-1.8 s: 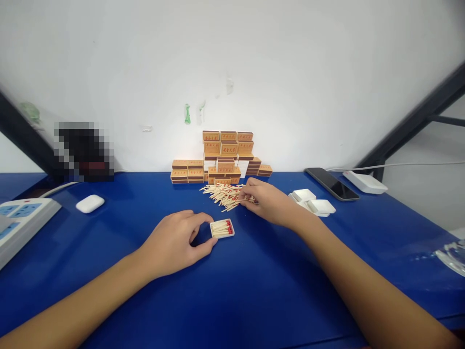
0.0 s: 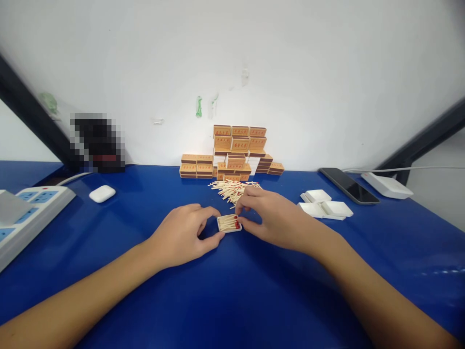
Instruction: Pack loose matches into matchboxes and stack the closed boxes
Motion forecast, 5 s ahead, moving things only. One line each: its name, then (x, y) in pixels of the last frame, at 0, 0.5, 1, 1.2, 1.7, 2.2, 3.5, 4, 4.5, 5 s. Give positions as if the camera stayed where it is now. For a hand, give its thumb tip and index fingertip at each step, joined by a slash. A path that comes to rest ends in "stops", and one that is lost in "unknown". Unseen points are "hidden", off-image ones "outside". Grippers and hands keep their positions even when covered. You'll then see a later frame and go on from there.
right hand: (245, 218)/(242, 218) (237, 220)/(235, 223) (234, 217)/(233, 223) (238, 213)/(236, 217) (236, 221)/(236, 224) (236, 219)/(235, 222) (232, 223)/(236, 228) (259, 184)/(260, 190) (244, 204)/(242, 208) (245, 208)/(249, 212)

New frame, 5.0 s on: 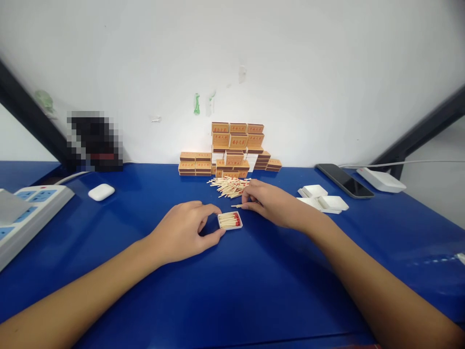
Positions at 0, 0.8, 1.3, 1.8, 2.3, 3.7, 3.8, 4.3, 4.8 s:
red-tipped match: (238, 206) (230, 219) hidden hidden hidden hidden hidden hidden hidden
left hand: (222, 231)/(221, 219) (222, 230)/(221, 221) (223, 230)/(223, 218) (223, 229)/(221, 219) (228, 238)/(216, 230) (227, 225)/(216, 218) (221, 224)/(215, 217) (221, 223)/(217, 215) (221, 222)/(223, 211)
right hand: (244, 204)/(247, 208) (232, 213)/(236, 217) (248, 198)/(253, 200) (241, 200)/(247, 203) (228, 215)/(237, 224) (236, 201)/(233, 208) (235, 204)/(231, 212) (240, 198)/(239, 204) (261, 225)/(264, 222)

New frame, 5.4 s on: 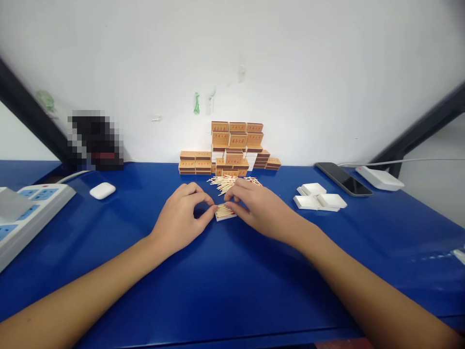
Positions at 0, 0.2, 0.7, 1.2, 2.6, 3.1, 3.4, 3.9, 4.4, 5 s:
orange matchbox sleeve: (273, 162) (273, 162) (273, 162) (273, 162) (273, 162) (273, 162) (273, 162) (275, 161) (256, 174) (218, 201)
red-tipped match: (255, 207) (255, 207) (255, 207) (252, 206) (229, 205) (227, 209) hidden hidden hidden hidden
left hand: (214, 206)/(214, 208) (215, 206)/(215, 209) (218, 204)/(219, 202) (225, 218)/(221, 203) (226, 219)/(221, 207) (226, 220)/(225, 208) (226, 221)/(225, 209) (228, 226)/(229, 212) (227, 233)/(224, 210) (222, 214)/(221, 195)
right hand: (231, 202)/(230, 205) (241, 194)/(242, 199) (248, 188)/(248, 193) (254, 203)/(256, 208) (241, 201)/(240, 207) (236, 209)/(238, 214) (236, 205)/(236, 211) (274, 169)/(274, 166) unknown

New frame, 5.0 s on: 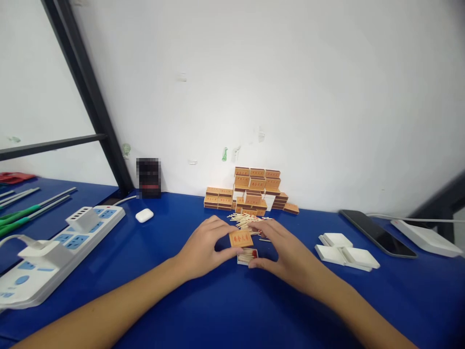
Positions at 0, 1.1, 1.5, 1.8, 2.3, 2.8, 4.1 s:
white matchbox tray: (247, 257) (240, 253) (256, 232) (259, 229) (258, 233) (259, 232) hidden
orange matchbox sleeve: (240, 238) (237, 227) (236, 219) (237, 226) (239, 232) (242, 233) (222, 198)
left hand: (243, 252)/(242, 232) (234, 237)/(232, 226) (228, 227)/(230, 215) (227, 229)/(232, 217) (233, 237)/(236, 221) (236, 240)/(236, 224) (220, 199)/(216, 191)
right hand: (250, 262)/(246, 231) (247, 262)/(247, 253) (262, 240)/(260, 226) (265, 235)/(261, 221) (263, 240)/(259, 226) (263, 239)/(262, 229) (264, 240)/(260, 244)

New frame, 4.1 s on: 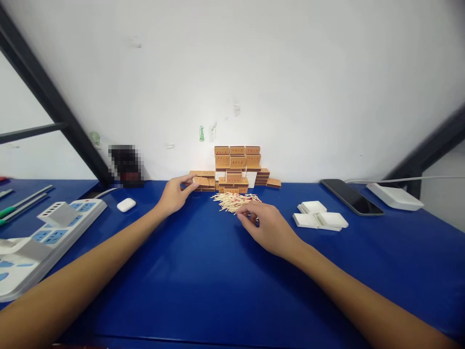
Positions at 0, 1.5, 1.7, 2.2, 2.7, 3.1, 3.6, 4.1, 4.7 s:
white matchbox tray: (314, 207) (310, 203) (272, 203) (224, 234) (223, 232) (224, 232) (220, 223) (220, 225) (223, 227)
small bunch of red-tipped matches: hidden hidden hidden hidden hidden (236, 205) (236, 203) (222, 224) (227, 229)
left hand: (199, 182)/(197, 175) (218, 222)/(219, 223) (221, 229)/(221, 219) (223, 242)/(222, 231) (222, 240)/(221, 230) (222, 238)/(220, 230) (220, 230)/(217, 224) (221, 232)/(216, 224) (223, 235)/(220, 224)
right hand: (241, 216)/(238, 221) (300, 204)/(303, 199) (264, 209)/(269, 203) (231, 208)/(230, 203) (234, 210)/(238, 208) (236, 210)/(238, 211) (236, 204)/(241, 207) (224, 222)/(225, 222) (240, 222)/(241, 227)

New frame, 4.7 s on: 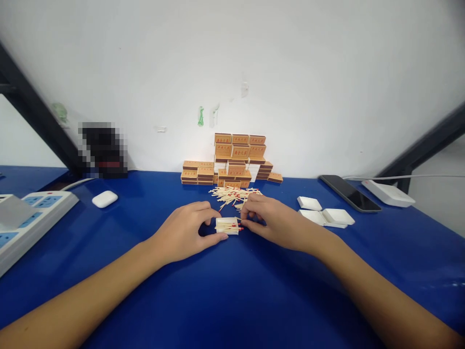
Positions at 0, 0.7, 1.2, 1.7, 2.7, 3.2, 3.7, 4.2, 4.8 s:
red-tipped match: hidden hidden (236, 258) (236, 258) (236, 258) (236, 258) (234, 258) (225, 231) hidden
left hand: (226, 235)/(221, 221) (226, 237)/(223, 222) (227, 232)/(225, 228) (223, 223)/(226, 225) (225, 219)/(225, 221) (223, 225)/(224, 229) (228, 233)/(224, 240) (217, 231)/(222, 216) (225, 242)/(224, 228)
right hand: (245, 219)/(246, 225) (242, 230)/(242, 229) (238, 227)/(236, 232) (237, 227)/(237, 232) (240, 221)/(241, 227) (233, 246)/(239, 236) (239, 259)/(241, 254) (231, 227)/(232, 232) (265, 218)/(270, 219)

